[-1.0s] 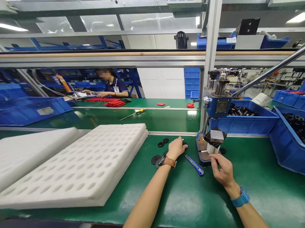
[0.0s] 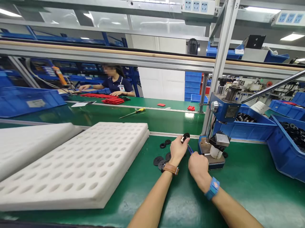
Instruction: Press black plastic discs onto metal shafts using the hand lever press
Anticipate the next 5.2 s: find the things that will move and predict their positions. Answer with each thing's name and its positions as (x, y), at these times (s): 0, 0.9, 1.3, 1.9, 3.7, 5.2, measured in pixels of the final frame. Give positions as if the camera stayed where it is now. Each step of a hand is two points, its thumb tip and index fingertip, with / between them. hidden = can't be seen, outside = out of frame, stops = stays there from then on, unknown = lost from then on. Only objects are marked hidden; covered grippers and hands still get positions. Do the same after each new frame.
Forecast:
metal shaft with dark sleeve: (183, 139) (187, 141) (198, 152) (203, 152) (206, 150) (208, 153)
black plastic disc: (186, 136) (193, 140) (205, 152) (207, 150) (207, 149) hidden
black plastic disc: (225, 155) (225, 155) (225, 155) (225, 155) (225, 150) (211, 151)
left hand: (187, 139)/(184, 142) (196, 141)/(193, 143) (204, 157)/(201, 155) (205, 156)/(207, 145) (207, 153)/(208, 151) (206, 155)/(211, 150)
right hand: (196, 158)/(196, 159) (196, 151)/(197, 142) (207, 154)/(203, 152) (209, 153)/(206, 145) (218, 156)/(224, 146) (212, 155)/(213, 143)

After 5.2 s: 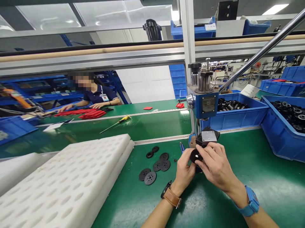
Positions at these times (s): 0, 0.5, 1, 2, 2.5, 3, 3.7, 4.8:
left hand: (195, 158)/(199, 152) (196, 158)/(200, 154) (198, 159)/(200, 155) (199, 162)/(200, 158) (199, 162)/(200, 156) (198, 162)/(199, 155) (199, 162)/(199, 157) (192, 159)/(194, 156)
right hand: (198, 159)/(197, 146) (197, 161)/(198, 148) (195, 163)/(198, 150) (194, 165)/(193, 153) (195, 166)/(195, 152) (194, 166)/(195, 152) (196, 165)/(194, 152) (199, 163)/(197, 149)

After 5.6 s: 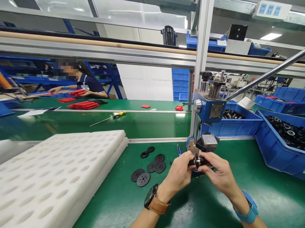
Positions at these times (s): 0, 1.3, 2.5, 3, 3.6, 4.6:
left hand: (193, 163)/(195, 163) (200, 165)/(197, 157) (200, 165)/(199, 157) (195, 162)/(197, 160) (192, 165)/(197, 164) (194, 164)/(197, 163)

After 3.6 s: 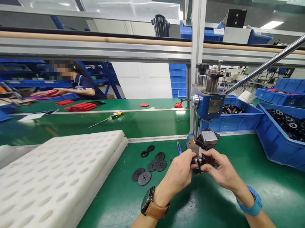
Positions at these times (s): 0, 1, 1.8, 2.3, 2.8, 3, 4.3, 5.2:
metal shaft with dark sleeve: (195, 160) (195, 160) hidden hidden hidden hidden (205, 126) (206, 126)
black plastic disc: (200, 160) (200, 158) hidden hidden hidden hidden (206, 126) (206, 124)
black plastic disc: (203, 160) (204, 159) (199, 163) (198, 163) (198, 162) (198, 162) (207, 123) (207, 122)
left hand: (192, 162)/(196, 161) (194, 161)/(197, 160) (202, 169)/(200, 159) (201, 166)/(200, 158) (201, 166)/(199, 158) (201, 166)/(200, 158) (215, 126)/(210, 125) (214, 126)/(212, 128)
right hand: (201, 166)/(200, 157) (200, 166)/(199, 158) (197, 172)/(199, 158) (196, 172)/(199, 158) (196, 172)/(199, 157) (197, 171)/(199, 157) (223, 148)/(220, 142) (261, 128)/(262, 117)

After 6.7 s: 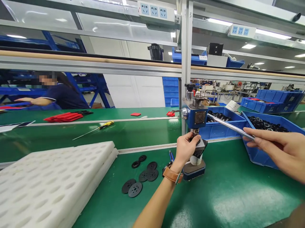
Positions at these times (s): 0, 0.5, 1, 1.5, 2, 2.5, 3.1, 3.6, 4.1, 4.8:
metal shaft with dark sleeve: (194, 136) (194, 136) (194, 136) (194, 136) (194, 136) (194, 136) (195, 137) (194, 137) (193, 138) (186, 160)
black plastic disc: (195, 133) (195, 134) (194, 134) (195, 134) (195, 134) (195, 134) (195, 136) (195, 135) (194, 136) (189, 158)
black plastic disc: (195, 131) (195, 132) (194, 132) (195, 133) (194, 132) (195, 132) (195, 134) (195, 133) (194, 135) (190, 156)
press lever with red knob: (234, 128) (234, 131) (232, 128) (232, 136) (233, 136) (232, 136) (228, 140) (227, 140) (226, 141) (233, 108)
left hand: (201, 135)/(199, 140) (201, 135)/(199, 138) (201, 135)/(199, 139) (201, 135)/(199, 139) (201, 135)/(199, 140) (201, 135)/(200, 138) (201, 136)/(200, 138) (201, 136)/(200, 138) (201, 136)/(200, 136) (188, 152)/(187, 150)
right hand: (250, 141)/(243, 137) (240, 140)/(237, 133) (241, 138)/(236, 132) (239, 142)/(234, 135) (238, 144)/(234, 137) (234, 145)/(230, 139) (232, 147)/(229, 138) (232, 148)/(230, 139) (233, 148)/(231, 140) (294, 106)/(284, 89)

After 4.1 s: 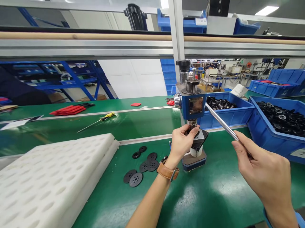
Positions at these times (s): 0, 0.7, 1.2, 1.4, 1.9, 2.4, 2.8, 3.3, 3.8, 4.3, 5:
metal shaft with dark sleeve: (192, 129) (181, 157) outside outside outside outside (229, 94) hidden hidden hidden hidden
black plastic disc: (192, 127) (184, 154) hidden hidden hidden outside (230, 93) hidden hidden hidden hidden
black plastic disc: (192, 125) (186, 152) outside outside outside outside (232, 92) hidden hidden hidden hidden
press lever with red knob: (230, 132) (242, 91) (244, 60) (244, 60) (244, 60) (244, 60) (244, 60) (244, 60) (244, 60) hidden hidden
left hand: (200, 127)/(200, 126) (182, 149)/(183, 144) outside outside outside outside (154, 219)/(158, 209) (154, 224)/(161, 219) (152, 226)/(161, 220) (112, 226)/(122, 210) (59, 153)/(58, 154)

